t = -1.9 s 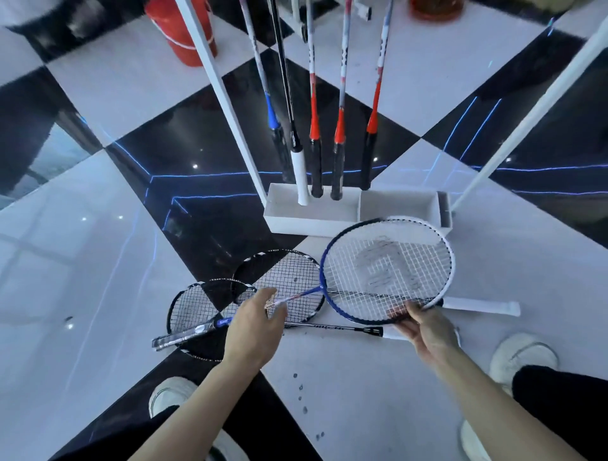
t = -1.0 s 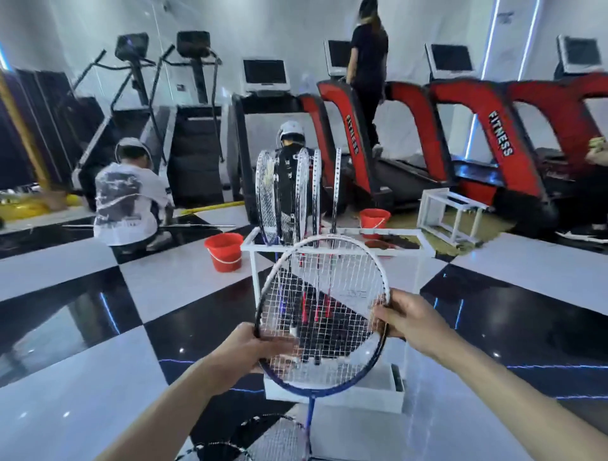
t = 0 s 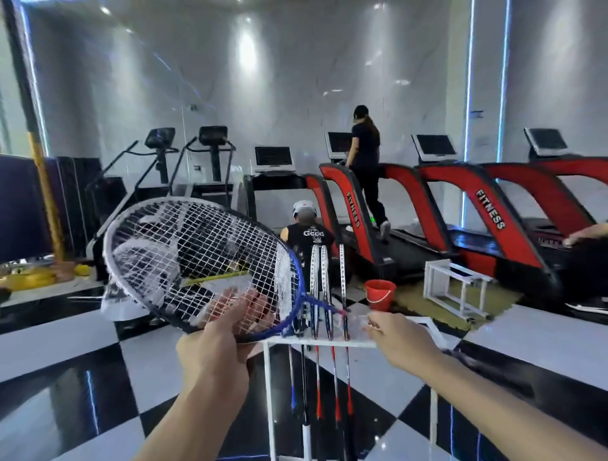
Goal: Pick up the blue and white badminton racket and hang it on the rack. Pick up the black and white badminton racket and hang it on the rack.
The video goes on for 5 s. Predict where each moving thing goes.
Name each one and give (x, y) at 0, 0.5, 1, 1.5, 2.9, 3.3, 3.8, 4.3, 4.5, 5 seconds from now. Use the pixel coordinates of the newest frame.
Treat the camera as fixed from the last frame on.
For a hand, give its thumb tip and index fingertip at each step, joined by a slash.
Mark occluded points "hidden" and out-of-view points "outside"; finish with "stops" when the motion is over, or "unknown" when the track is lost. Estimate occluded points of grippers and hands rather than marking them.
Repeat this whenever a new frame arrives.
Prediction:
blue and white badminton racket: (301, 298) (317, 265) (356, 281) (359, 332) (361, 342) stops
left hand: (249, 304)/(245, 304) (291, 252)/(289, 241) (359, 257)/(367, 240) (362, 311)/(367, 317) (301, 366)/(301, 359) outside outside outside outside outside
right hand: (367, 323)/(374, 337) (344, 281)/(358, 301) (397, 346)/(409, 341) (411, 355)/(410, 333) (369, 370)/(373, 355) outside outside outside outside outside

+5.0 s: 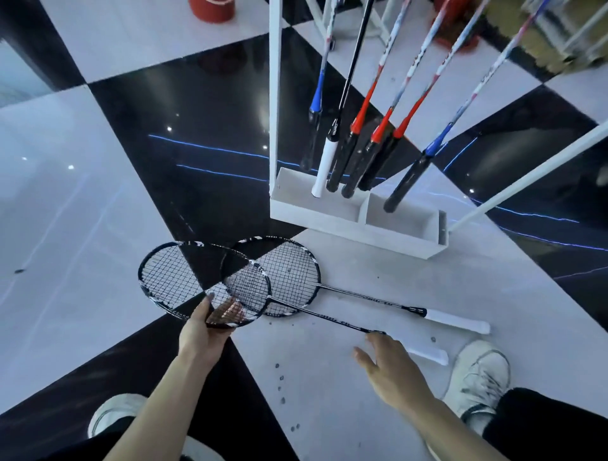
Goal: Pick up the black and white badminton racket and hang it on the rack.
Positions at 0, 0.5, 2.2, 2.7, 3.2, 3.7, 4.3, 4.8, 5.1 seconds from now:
black and white badminton racket: (270, 299) (296, 251) hidden outside outside outside outside stops
left hand: (212, 299)/(219, 295) (185, 256)/(207, 240) unknown
right hand: (356, 344)/(364, 334) (424, 323)/(443, 276) outside outside outside outside outside (453, 332)/(469, 309) (403, 328)/(414, 305)

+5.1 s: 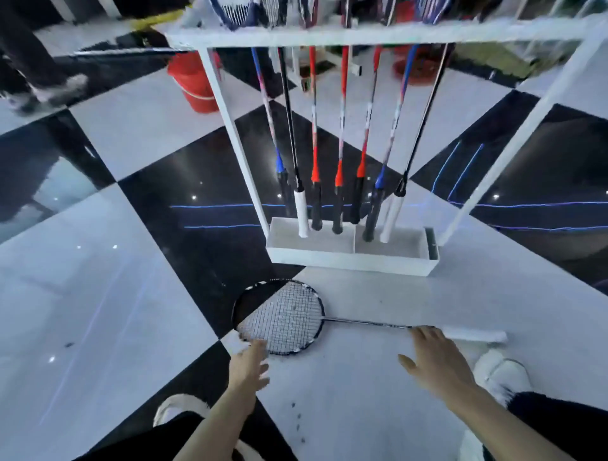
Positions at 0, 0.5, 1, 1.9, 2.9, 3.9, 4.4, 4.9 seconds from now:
black and white badminton racket: (324, 318) (324, 318) (324, 318) (330, 298) outside hidden outside outside
left hand: (265, 344)/(269, 352) (268, 355)/(268, 358) (268, 340)/(272, 343) (242, 344)/(254, 309) unknown
right hand: (397, 346)/(407, 321) (389, 358)/(394, 343) (384, 367)/(391, 353) (432, 332)/(444, 290) outside outside outside outside/(555, 85)

